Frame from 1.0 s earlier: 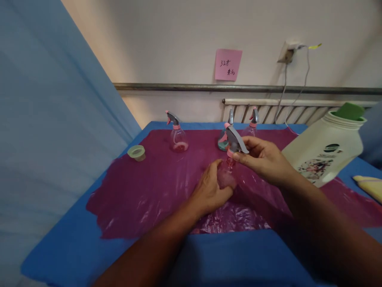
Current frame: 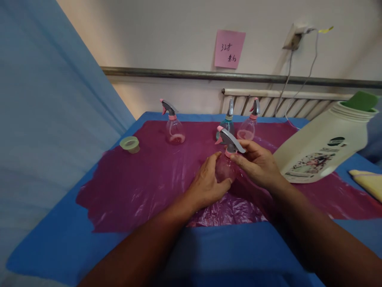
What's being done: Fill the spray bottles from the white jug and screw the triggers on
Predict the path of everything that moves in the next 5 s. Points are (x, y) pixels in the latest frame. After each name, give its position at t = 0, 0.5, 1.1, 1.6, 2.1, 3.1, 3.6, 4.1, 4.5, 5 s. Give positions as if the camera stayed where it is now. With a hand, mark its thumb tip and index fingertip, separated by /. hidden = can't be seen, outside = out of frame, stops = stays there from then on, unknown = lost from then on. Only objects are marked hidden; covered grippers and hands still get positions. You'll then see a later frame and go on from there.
left hand: (230, 179)/(222, 153) (233, 178)/(223, 154) (232, 179)/(222, 153) (231, 180)/(222, 153) (232, 178)/(231, 147) (227, 179)/(226, 145) (229, 179)/(225, 145) (226, 176)/(220, 144) stops
right hand: (229, 157)/(229, 146) (225, 158)/(231, 149) (225, 162)/(230, 149) (231, 157)/(234, 149) (224, 158)/(236, 149) (229, 157)/(241, 142) (231, 157)/(238, 130) (222, 156)/(235, 130) stops

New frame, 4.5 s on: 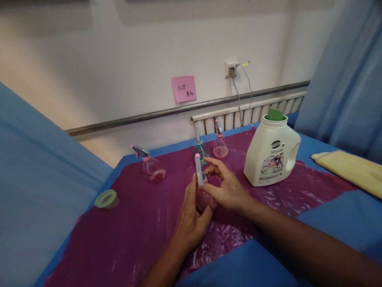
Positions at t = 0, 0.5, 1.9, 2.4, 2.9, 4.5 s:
clear pink spray bottle: (206, 198) (206, 198) hidden (201, 198) (200, 197) (182, 162)
grey and pink spray trigger: (199, 170) (200, 170) (194, 169) (192, 170) (192, 172) (175, 143)
right hand: (201, 184)/(203, 159) (203, 185)/(203, 160) (200, 187)/(197, 166) (199, 187)/(195, 165) (203, 187)/(197, 166) (204, 204)/(194, 197)

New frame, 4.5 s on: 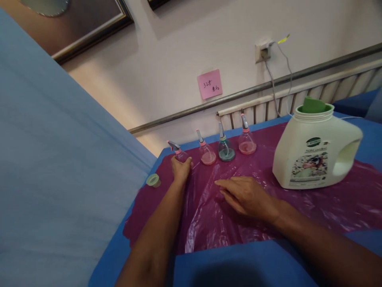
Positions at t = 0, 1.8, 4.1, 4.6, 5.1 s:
clear pink spray bottle: (181, 159) (217, 198) hidden hidden (205, 205)
grey and pink spray trigger: (174, 147) (216, 174) hidden (172, 232) (170, 220)
left hand: (189, 157)/(177, 155) (238, 207)/(224, 179) unknown
right hand: (223, 193)/(215, 186) (223, 187)/(224, 162) unknown

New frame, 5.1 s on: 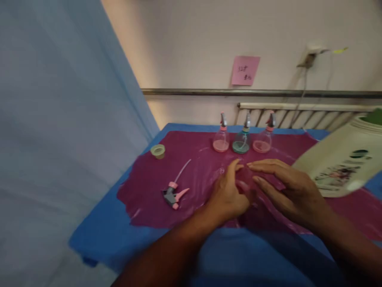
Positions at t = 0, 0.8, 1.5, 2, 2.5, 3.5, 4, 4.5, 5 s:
clear pink spray bottle: (244, 180) (253, 180) (246, 178) (249, 174) (245, 175) stops
white jug with green spout: (343, 159) (343, 159) (343, 159) (351, 155) (360, 149) (333, 162) (339, 158) (343, 156) (350, 153)
left hand: (252, 185)/(241, 159) (254, 194)/(249, 158) (253, 188)/(237, 159) (255, 185)/(241, 157) (251, 184)/(239, 159) stops
right hand: (260, 181)/(252, 171) (252, 184)/(245, 177) unknown

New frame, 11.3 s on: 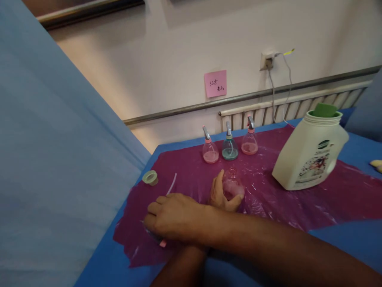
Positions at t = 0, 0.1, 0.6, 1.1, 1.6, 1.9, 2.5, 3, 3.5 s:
grey and pink spray trigger: (155, 233) (155, 221) (247, 124) (236, 156) (241, 163) (238, 165) (231, 166) stops
left hand: (238, 196)/(222, 170) (237, 191)/(227, 172) (241, 192)/(222, 169) (243, 192)/(225, 169) (243, 192)/(227, 168) (243, 192)/(227, 168) (240, 193)/(228, 167) (239, 192)/(226, 167) (242, 190)/(229, 167)
right hand: (151, 225)/(155, 226) (158, 208)/(153, 210) (236, 134)/(238, 123) (229, 165)/(227, 156) (234, 175)/(231, 166) (232, 175)/(229, 165) (226, 174)/(230, 155) (233, 172)/(231, 153) (235, 170)/(232, 151)

